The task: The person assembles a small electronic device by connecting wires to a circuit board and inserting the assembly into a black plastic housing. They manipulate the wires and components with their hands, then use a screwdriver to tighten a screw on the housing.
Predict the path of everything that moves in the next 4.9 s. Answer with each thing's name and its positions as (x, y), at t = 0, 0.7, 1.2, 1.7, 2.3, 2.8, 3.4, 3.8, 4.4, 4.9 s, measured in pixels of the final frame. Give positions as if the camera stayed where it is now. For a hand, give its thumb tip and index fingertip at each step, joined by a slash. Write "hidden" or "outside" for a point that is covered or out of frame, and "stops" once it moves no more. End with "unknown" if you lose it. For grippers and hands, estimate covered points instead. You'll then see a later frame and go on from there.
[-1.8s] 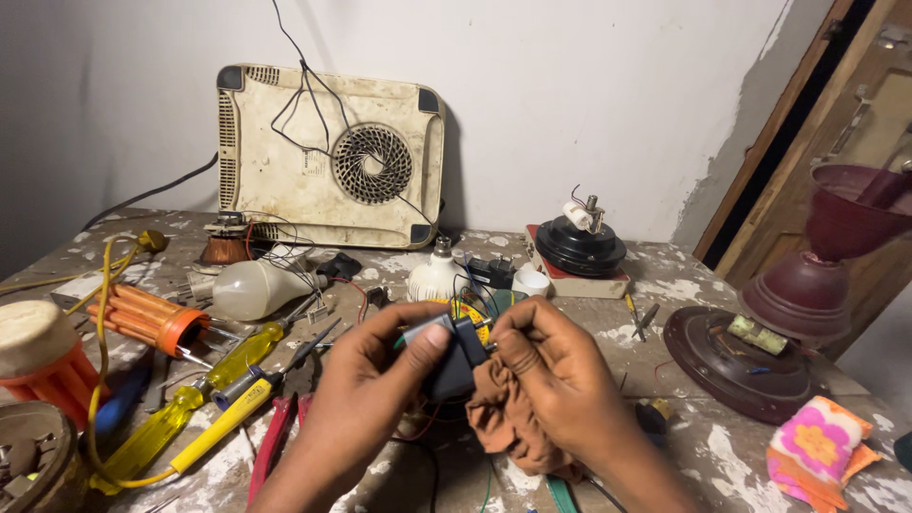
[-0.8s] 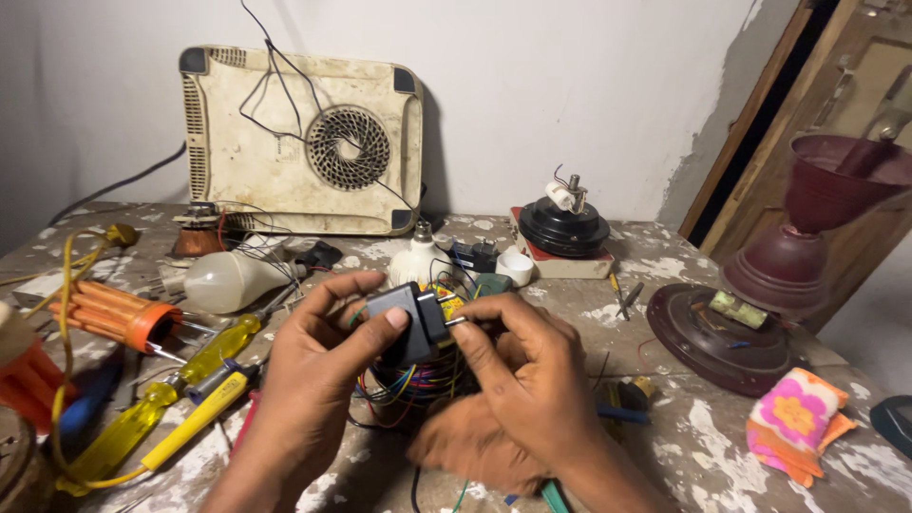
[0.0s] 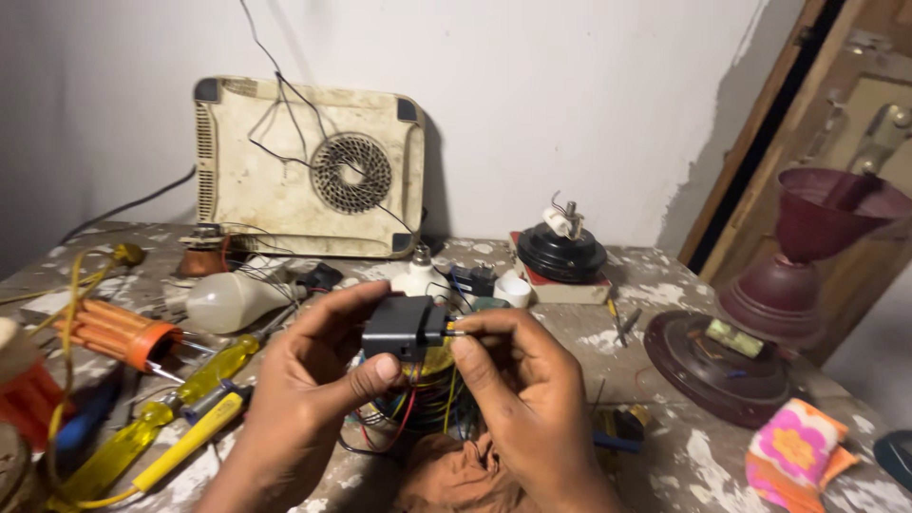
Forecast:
black plug adapter housing: (403, 329) (410, 340) (424, 340) (428, 333) (425, 330) (434, 343) (448, 346) (395, 316) (451, 362) (444, 353)
left hand: (395, 368)/(389, 295) (407, 387)/(397, 307) (417, 386)/(406, 305) (420, 379)/(404, 302) (415, 378)/(397, 298) (427, 388)/(412, 306) (438, 393)/(424, 313) (395, 371)/(371, 292) (441, 410)/(435, 324) (431, 403)/(421, 315)
right hand: (462, 349)/(460, 334) (459, 355)/(464, 363) (478, 343)/(481, 350) (491, 339)/(496, 332) (498, 341)/(496, 325) (493, 356)/(495, 351) (507, 336)/(501, 328) (558, 302)/(547, 314) (499, 347)/(496, 354) (505, 338)/(497, 358)

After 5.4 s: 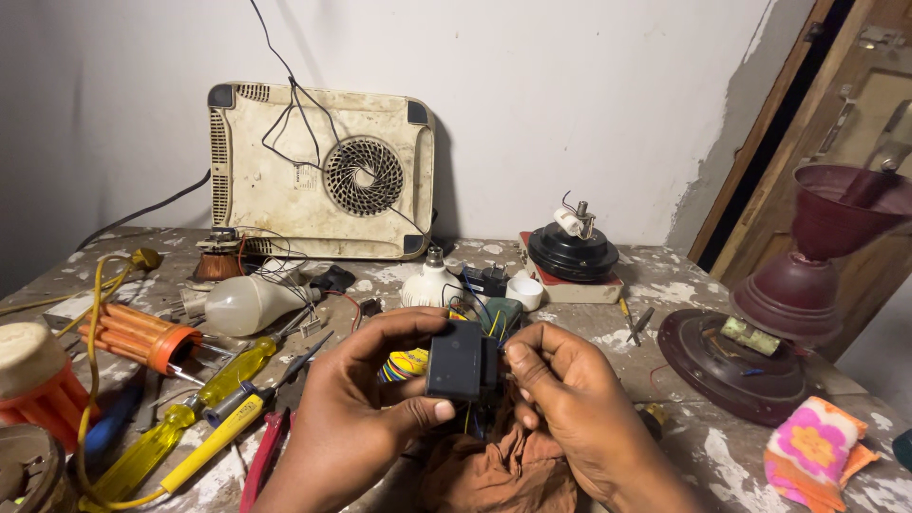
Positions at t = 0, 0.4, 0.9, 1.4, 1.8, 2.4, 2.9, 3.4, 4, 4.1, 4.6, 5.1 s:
black plug adapter housing: (462, 362) (455, 358) (460, 366) (459, 366) (449, 357) (423, 331) (440, 339) (454, 350) (526, 333) (533, 328) (480, 352) (464, 374)
left hand: (449, 410)/(444, 320) (442, 405)/(435, 317) (444, 412)/(441, 323) (442, 411)/(439, 322) (437, 405)/(431, 318) (426, 389)/(395, 293) (395, 338)/(426, 357) (418, 351)/(428, 355) (479, 389)/(469, 367) (488, 392)/(474, 369) (490, 380)/(478, 353) (485, 385)/(484, 365)
right hand: (511, 348)/(506, 364) (508, 342)/(503, 360) (518, 331)/(507, 361) (506, 361)/(501, 359) (507, 347)/(503, 372) (458, 359)/(458, 349) (462, 359)/(476, 333) (479, 356)/(495, 322) (562, 327)/(535, 332) (565, 327)/(534, 331) (539, 355)/(501, 340) (526, 366)/(487, 354)

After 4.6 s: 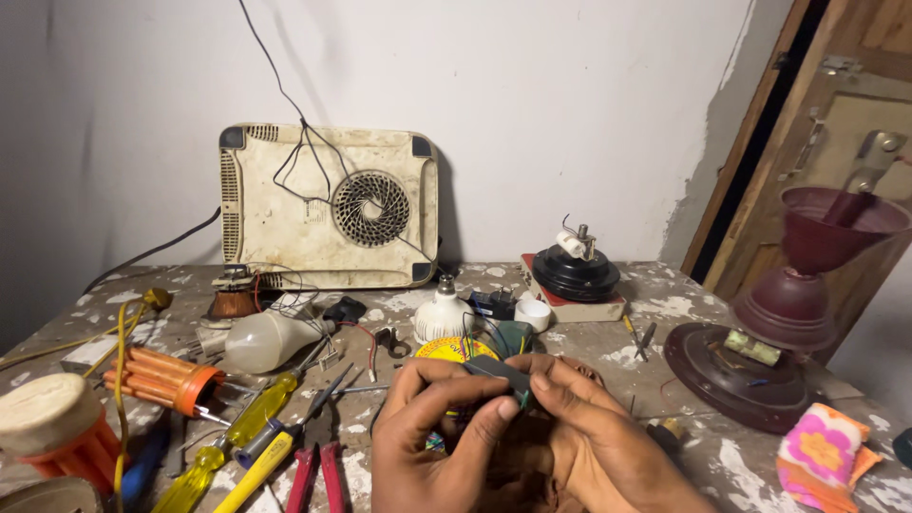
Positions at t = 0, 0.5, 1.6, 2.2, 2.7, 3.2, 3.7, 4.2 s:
black plug adapter housing: (497, 378) (483, 400) (447, 419) (446, 422) (444, 415) (451, 408) (425, 389) (368, 375)
brown cloth rag: (524, 475) (524, 475) (653, 344) (633, 367) stops
wire stripper with blue and green handles: (654, 457) (654, 457) (654, 457) (599, 463) (665, 413) (762, 399) (582, 303) (440, 339)
left hand: (510, 405)/(497, 380) (507, 411)/(505, 391) (478, 404)/(475, 404) (480, 415)/(478, 418) (482, 409)/(479, 410) (470, 392)/(471, 395) (419, 361)/(422, 358) (350, 343)/(356, 340)
right hand: (554, 378)/(515, 365) (540, 389)/(501, 379) (674, 354)/(686, 334) (611, 477)/(619, 439) (653, 417)/(646, 388) (779, 398)/(762, 363) (597, 312)/(608, 294) (474, 345)/(479, 338)

